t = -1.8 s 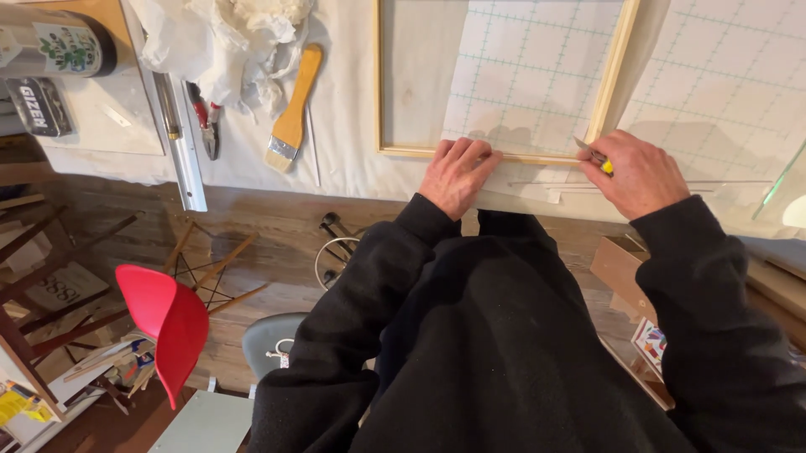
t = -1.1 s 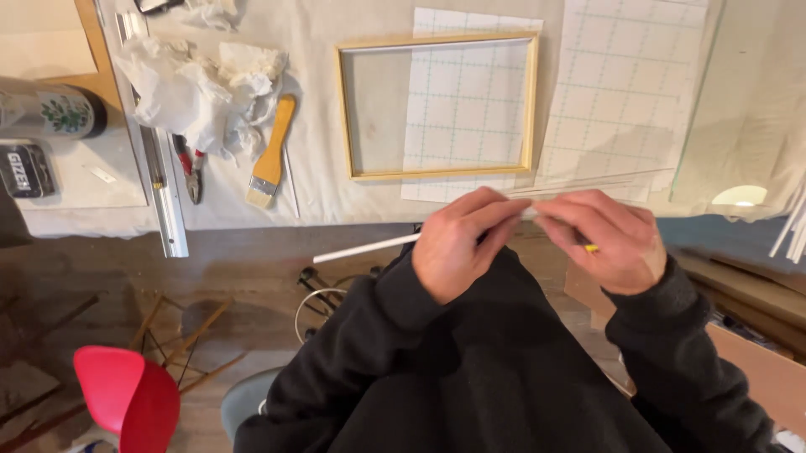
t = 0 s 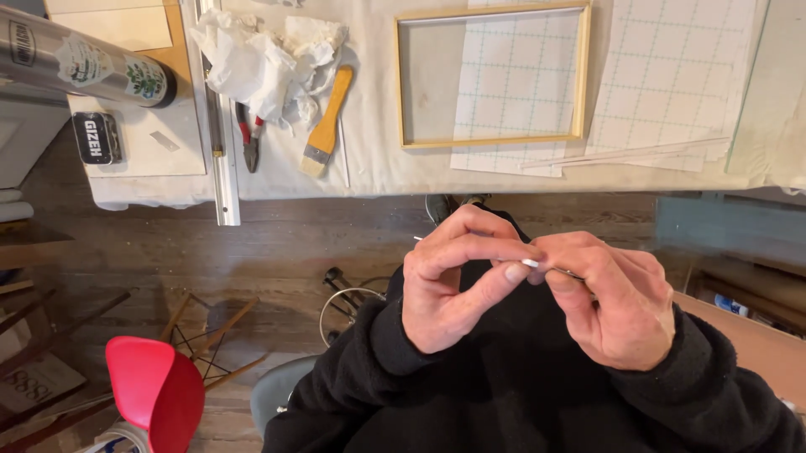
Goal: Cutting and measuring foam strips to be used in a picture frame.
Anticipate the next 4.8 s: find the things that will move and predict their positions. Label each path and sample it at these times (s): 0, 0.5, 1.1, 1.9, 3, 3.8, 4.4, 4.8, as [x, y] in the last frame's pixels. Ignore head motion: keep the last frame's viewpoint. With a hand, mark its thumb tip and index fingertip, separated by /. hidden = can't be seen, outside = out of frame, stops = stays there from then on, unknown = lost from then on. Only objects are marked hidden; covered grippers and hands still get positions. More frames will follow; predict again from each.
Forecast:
yellow and black utility knife: [574, 277] [564, 285] [560, 295] [566, 293] [561, 279] [531, 274] [512, 228] [510, 229]
thin white foam strip: [485, 253] [472, 249] [479, 244] [423, 239] [424, 247] [425, 193] stops
left hand: [521, 268]/[528, 252] [521, 277]/[528, 259] [526, 286]/[534, 266] [535, 292]/[544, 271] [534, 282]/[543, 262] [484, 202]/[497, 180] [480, 206]/[490, 182] [479, 203]/[489, 181]
right hand: [545, 261]/[547, 254] [534, 272]/[543, 261] [532, 279]/[543, 259] [543, 280]/[553, 263] [542, 274]/[542, 267] [519, 277]/[532, 243] [505, 237]/[516, 208] [502, 239]/[512, 209]

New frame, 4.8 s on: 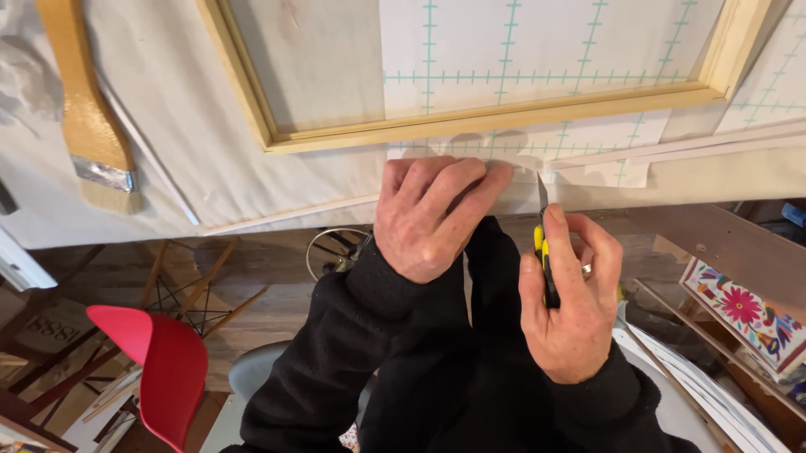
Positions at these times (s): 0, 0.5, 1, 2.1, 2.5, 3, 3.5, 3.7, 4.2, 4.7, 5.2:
yellow and black utility knife: [545, 244] [531, 234] [528, 236] [525, 218] [521, 234] [524, 240] [525, 234] [525, 236] [552, 257] [557, 270] [530, 244]
left hand: [484, 203]/[504, 165] [487, 212]/[512, 173] [486, 206]/[515, 173] [489, 206]/[509, 176] [485, 206]/[506, 177] [481, 212]/[504, 180] [486, 211]/[512, 182] stops
right hand: [529, 256]/[551, 209] [521, 248]/[537, 198] [521, 249]/[534, 199] [516, 252]/[529, 202] [514, 255]/[530, 202] [516, 260]/[535, 205] [508, 262]/[539, 207] [511, 264]/[541, 207] [530, 284]/[591, 217] [541, 294]/[585, 238] [518, 271]/[543, 218]

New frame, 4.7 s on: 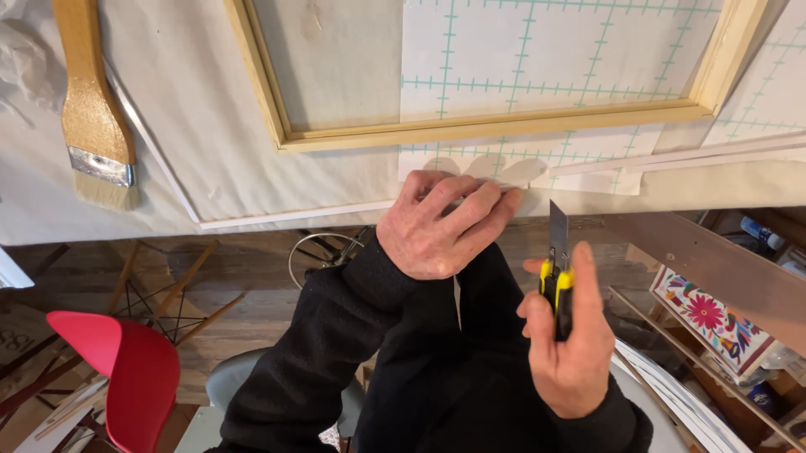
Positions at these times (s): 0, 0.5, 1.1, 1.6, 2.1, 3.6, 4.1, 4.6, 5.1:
yellow and black utility knife: [557, 274] [531, 248] [529, 248] [526, 246] [530, 232] [526, 233] [522, 247] [519, 243] [522, 230]
right hand: [540, 298]/[584, 243] [518, 275]/[544, 223] [518, 276]/[540, 223] [514, 277]/[538, 222] [513, 278]/[537, 221] [510, 276]/[532, 222] [514, 274]/[537, 217] [507, 273]/[534, 218] [507, 272]/[530, 221]

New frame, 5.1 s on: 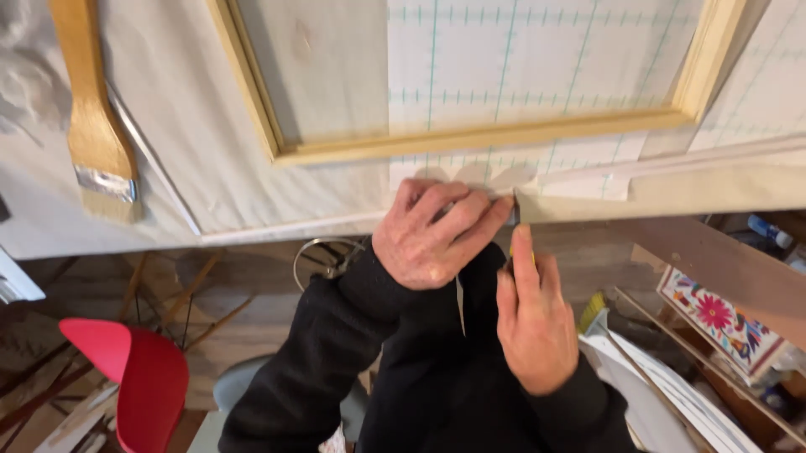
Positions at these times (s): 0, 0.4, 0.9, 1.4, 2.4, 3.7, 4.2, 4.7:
yellow and black utility knife: [518, 234] [519, 244] [514, 246] [520, 254] [562, 208] [465, 212] [492, 342] [542, 452]
thin white foam strip: [360, 218] [359, 208] [361, 210] [361, 212] [364, 221] outside outside [331, 452]
left hand: [481, 227]/[506, 190] [479, 223]/[505, 190] [482, 220]/[506, 190] [482, 225]/[508, 190] [479, 232]/[500, 204] outside outside outside
right hand: [504, 276]/[526, 225] [510, 277]/[529, 222] [506, 278]/[531, 222] [510, 278]/[535, 219] [530, 201]/[563, 175] [454, 231]/[465, 210] [465, 366]/[468, 336] [479, 452]/[477, 437]

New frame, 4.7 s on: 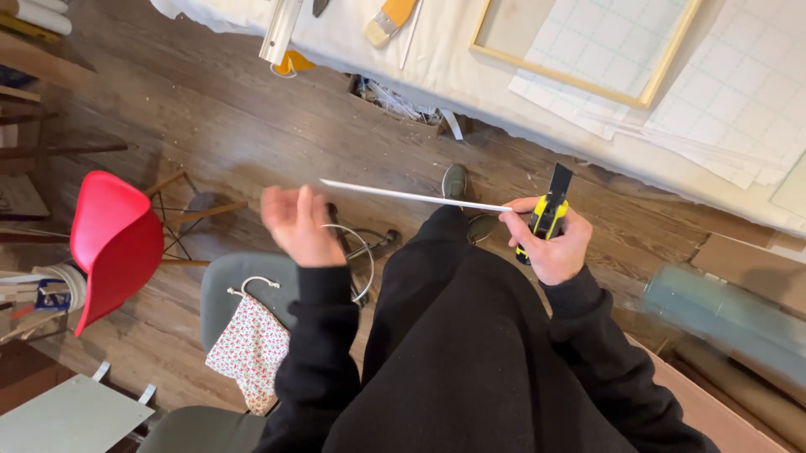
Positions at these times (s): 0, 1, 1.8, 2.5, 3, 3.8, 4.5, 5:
yellow and black utility knife: [547, 215] [589, 257] [588, 265] [574, 273] [596, 266] [602, 262] [573, 242] [583, 228]
thin white foam strip: [418, 198] [490, 204] [518, 169] [532, 174] [483, 175] [476, 184] [467, 178] [479, 131]
left hand: [316, 193]/[295, 176] [525, 236]/[536, 218] [559, 244]/[573, 225] [562, 253]/[576, 233] [567, 253]/[588, 232] [579, 250]/[597, 225] [568, 223]/[581, 202] [545, 163]/[562, 146]
right hand: [509, 215]/[510, 209] [566, 243]/[569, 229] [552, 245]/[582, 225] [546, 257]/[586, 230] [567, 254]/[594, 239] [584, 252]/[587, 241] [561, 237]/[556, 235] [596, 204]/[579, 206]

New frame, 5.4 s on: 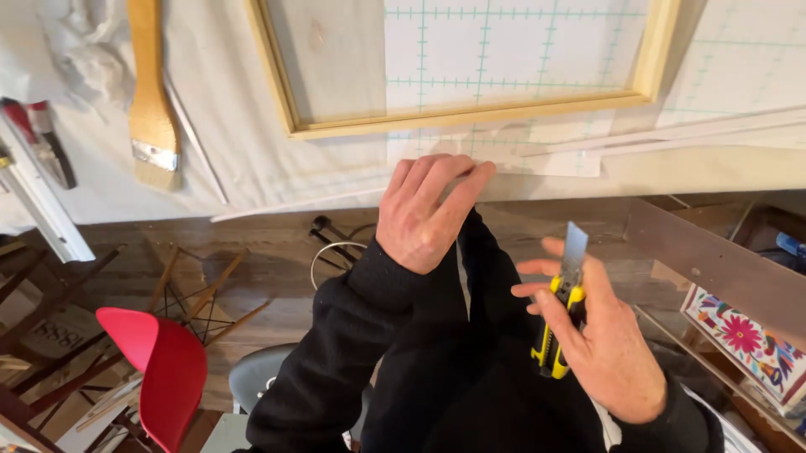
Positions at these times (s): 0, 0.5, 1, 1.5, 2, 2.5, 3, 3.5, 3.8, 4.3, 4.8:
yellow and black utility knife: [563, 305] [532, 249] [501, 228] [498, 225] [498, 224] [505, 223] stops
left hand: [465, 190]/[483, 157] [459, 189]/[474, 160] [458, 192]/[482, 161] [464, 194]/[483, 163] stops
right hand: [542, 291]/[552, 237] [512, 271]/[554, 207] [486, 245]/[504, 190] [485, 242]/[500, 186] [485, 245]/[499, 187] [483, 249]/[498, 191] [482, 251]/[495, 196] stops

